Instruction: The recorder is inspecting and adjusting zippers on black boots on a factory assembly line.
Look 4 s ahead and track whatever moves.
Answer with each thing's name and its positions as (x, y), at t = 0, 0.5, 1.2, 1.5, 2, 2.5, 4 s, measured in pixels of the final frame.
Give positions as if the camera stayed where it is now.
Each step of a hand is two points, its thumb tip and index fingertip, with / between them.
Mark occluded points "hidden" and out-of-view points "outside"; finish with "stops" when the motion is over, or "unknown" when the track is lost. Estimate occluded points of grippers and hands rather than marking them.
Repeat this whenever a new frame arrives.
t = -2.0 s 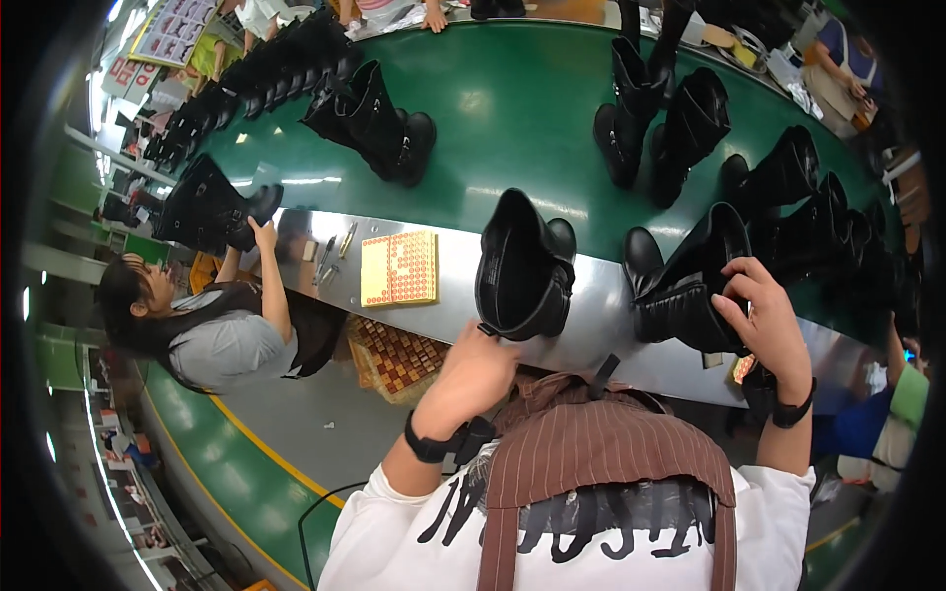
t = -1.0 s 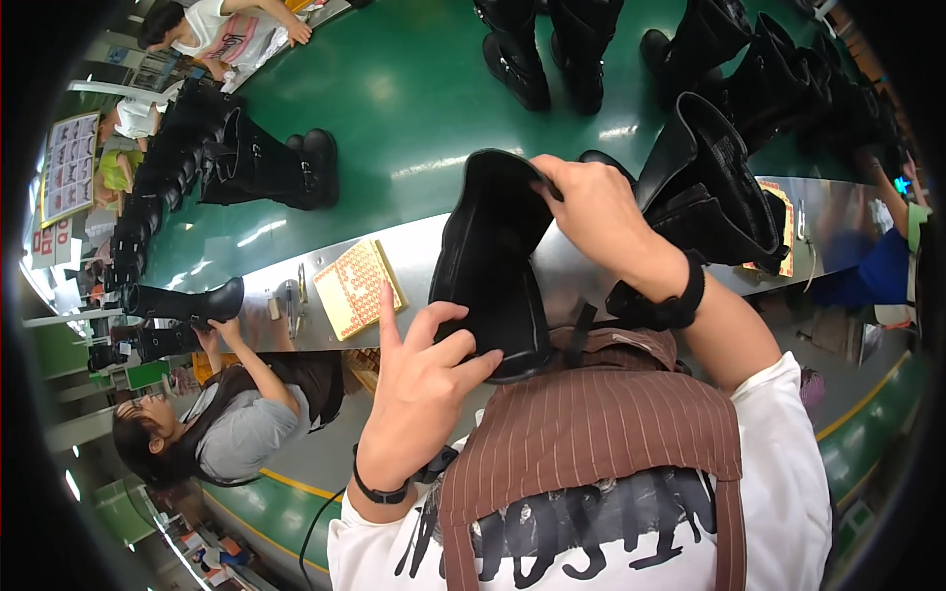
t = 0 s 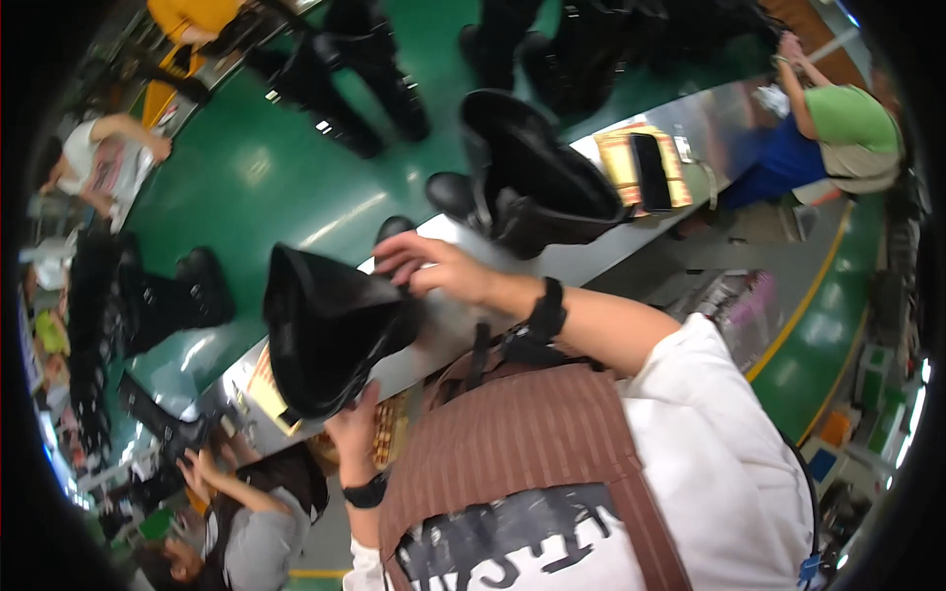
tall black quilted boot: (337, 322) (346, 314) (347, 337) (334, 316) (350, 291) (364, 313) (318, 332)
tall black quilted boot: (529, 180) (529, 180) (529, 180) (529, 180) (529, 180) (529, 180) (527, 201)
left hand: (379, 388)/(346, 365) (421, 336)/(406, 325) (441, 336)/(434, 333) (363, 351)/(331, 338) (363, 347)/(361, 322) (432, 371)/(379, 353) (484, 230)/(461, 191)
right hand: (406, 285)/(376, 253) (418, 313)/(431, 305) (378, 374)/(399, 383) (383, 337)/(399, 343) (391, 342)/(404, 347) (404, 339)/(408, 349) (610, 280)/(602, 266)

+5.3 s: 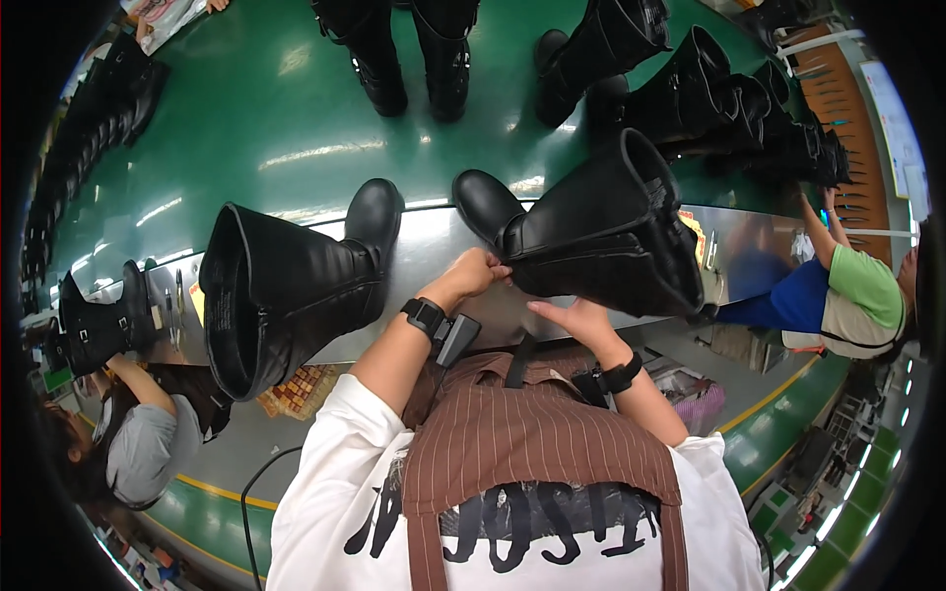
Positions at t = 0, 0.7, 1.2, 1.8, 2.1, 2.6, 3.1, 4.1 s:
tall black quilted boot: (296, 288) (296, 288) (296, 288) (288, 283) (276, 281) (279, 291) (274, 298) (538, 151)
tall black quilted boot: (599, 236) (577, 236) (565, 219) (571, 208) (589, 190) (611, 201) (627, 215) (625, 250)
left hand: (507, 269)/(501, 282) (550, 276)/(536, 312) (441, 350)/(417, 353) (361, 299)/(362, 268) (355, 306)/(361, 267) (350, 329)/(382, 284) (359, 335)/(363, 279) (386, 252)/(401, 211)
right hand: (529, 305)/(541, 273) (522, 287)/(525, 262) (525, 295)/(527, 260) (508, 279)/(499, 252) (536, 259)/(500, 249) (565, 289)/(525, 283) (552, 304)/(531, 278) (554, 221)/(512, 209)

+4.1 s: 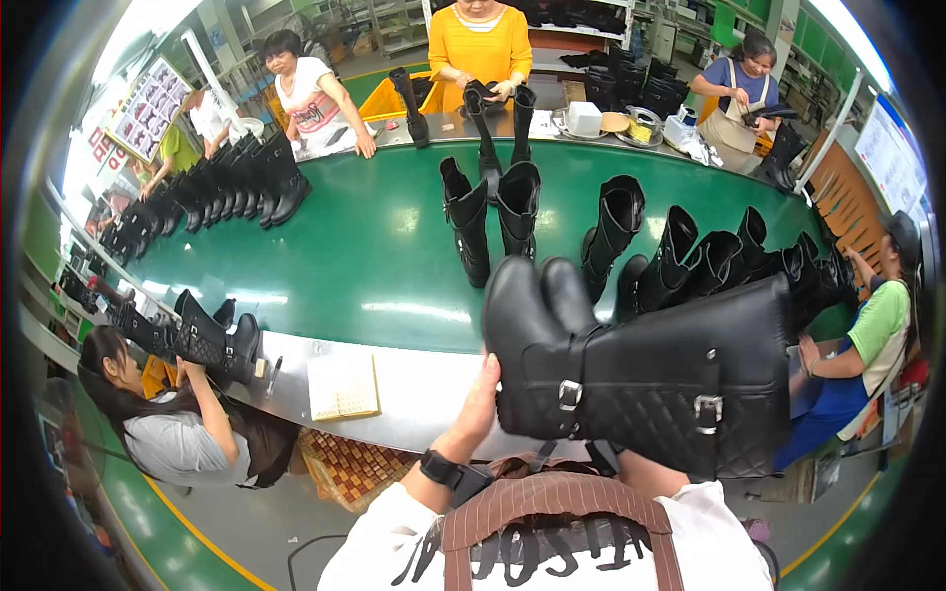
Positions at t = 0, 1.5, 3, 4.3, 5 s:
tall black quilted boot: (579, 303) (449, 261) (483, 320) (480, 303) (446, 376)
tall black quilted boot: (643, 377) (537, 251) (529, 317) (567, 311) (563, 332)
small brown rubber cleaning block: (637, 407) (637, 407) (637, 407) (618, 344) (594, 386)
left hand: (494, 353)/(501, 340) (427, 370)/(459, 354) (485, 407)/(484, 368) (509, 376)/(505, 348) (500, 438)/(506, 398)
right hand: (596, 360)/(570, 353) (587, 359)/(557, 349) (556, 386)/(532, 386) (622, 327)/(613, 328) (581, 396)/(585, 384)

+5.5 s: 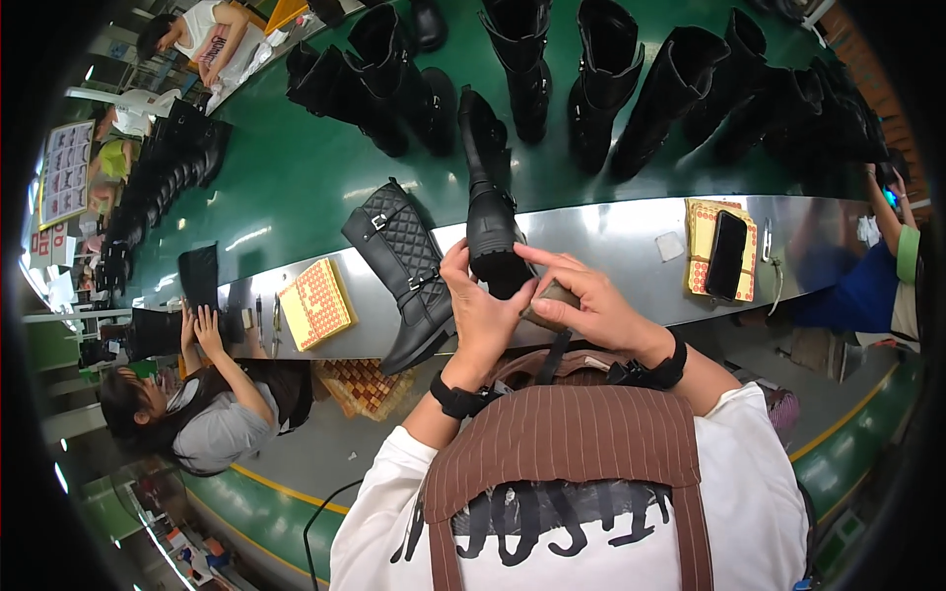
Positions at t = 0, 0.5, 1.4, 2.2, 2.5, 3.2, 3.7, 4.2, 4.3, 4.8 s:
tall black quilted boot: (402, 273) (402, 273) (402, 273) (423, 261) (392, 242) (433, 301) (415, 304) (327, 200) (312, 185) (287, 172)
tall black quilted boot: (489, 199) (499, 205) (494, 202) (533, 216) (569, 159) (542, 251) (474, 276) (433, 146) (405, 131) (356, 100)
small brown rubber cleaning block: (554, 303) (519, 241) (606, 250) hidden hidden (626, 253) stops
left hand: (531, 282)/(466, 241) (532, 286)/(467, 237) (537, 288)/(473, 243) (404, 267)/(414, 281) (376, 271)/(391, 264) (420, 287)/(419, 272) (367, 257)/(365, 224) (348, 292)/(377, 255) (333, 293)/(365, 251) (296, 301)/(328, 254)
right hand: (538, 308)/(545, 303) (507, 243)/(523, 232) (601, 250)/(615, 240) (582, 295)/(584, 239) (583, 271)/(596, 223) (519, 254)/(517, 246) (455, 203)/(449, 171) (488, 200)/(453, 220) (496, 196)/(461, 212) (475, 175)/(441, 184)

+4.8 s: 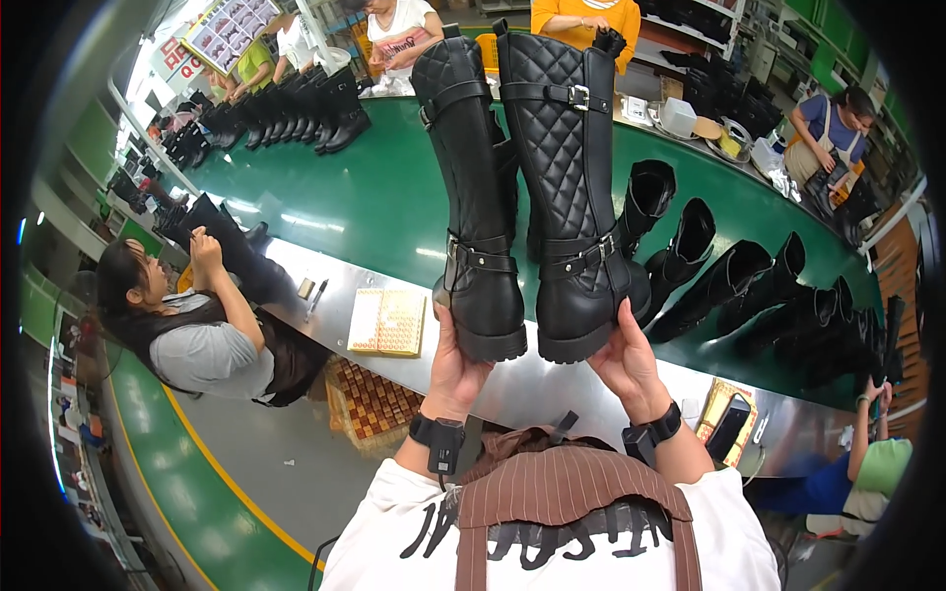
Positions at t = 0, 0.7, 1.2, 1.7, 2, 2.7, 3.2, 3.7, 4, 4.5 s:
tall black quilted boot: (470, 207) (487, 210) (442, 203) (548, 284) (600, 270) (639, 71) (629, 136) (609, 136) stops
tall black quilted boot: (569, 199) (583, 212) (528, 202) (627, 306) (631, 317) (671, 87) (655, 147) (642, 129) stops
left hand: (433, 306)/(472, 289) (451, 306)/(487, 288) (439, 303)/(488, 284) (526, 326)/(552, 324) (550, 294)/(577, 295) (501, 323)/(514, 331) (502, 326)/(513, 336) (519, 317)/(528, 328) (529, 303)/(532, 306) (486, 329)/(492, 330)
right hand: (624, 297)/(591, 291) (622, 305)/(589, 298) (584, 322)/(569, 299) (698, 302)/(693, 96) (704, 238)/(696, 167) (678, 42)/(704, 43) (656, 108)/(677, 103) (719, 212)/(714, 210) (651, 292)/(663, 259) (635, 229)/(636, 190)

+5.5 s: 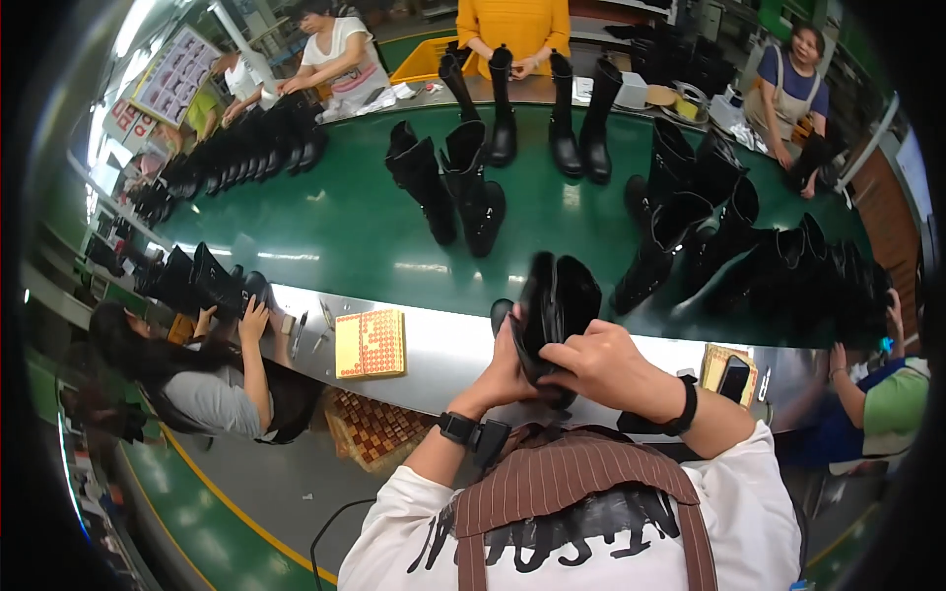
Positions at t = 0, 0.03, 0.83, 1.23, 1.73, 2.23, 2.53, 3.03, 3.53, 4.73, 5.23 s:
black buckled boot: (532, 325) (538, 329) (489, 339) (493, 337) (500, 327) (493, 316) (513, 273) (532, 221) (513, 216) (509, 241) (508, 245)
black buckled boot: (571, 318) (587, 319) (627, 331) (623, 333) (625, 329) (628, 322) (626, 315) (623, 280) (591, 229) stops
tall black zippered boot: hidden hidden hidden hidden (878, 196) (878, 196) (878, 196) (878, 196) (878, 196) hidden (659, 213)
left hand: (558, 387)/(520, 301) (563, 392)/(529, 304) (494, 403)/(483, 368) (504, 397)/(499, 374) (506, 374)/(504, 357) (481, 352)/(487, 342) (498, 311)/(504, 299) (527, 254)/(526, 243) (518, 243)/(516, 232) (509, 283)/(508, 278) (511, 288)/(507, 280)
right hand: (551, 378)/(552, 354) (542, 392)/(538, 366) (655, 375)/(650, 342) (642, 387)/(648, 354) (639, 376)/(655, 348) (648, 367)/(664, 358) (652, 359)/(666, 351) (648, 308)/(658, 303) (646, 244)/(670, 199) unknown

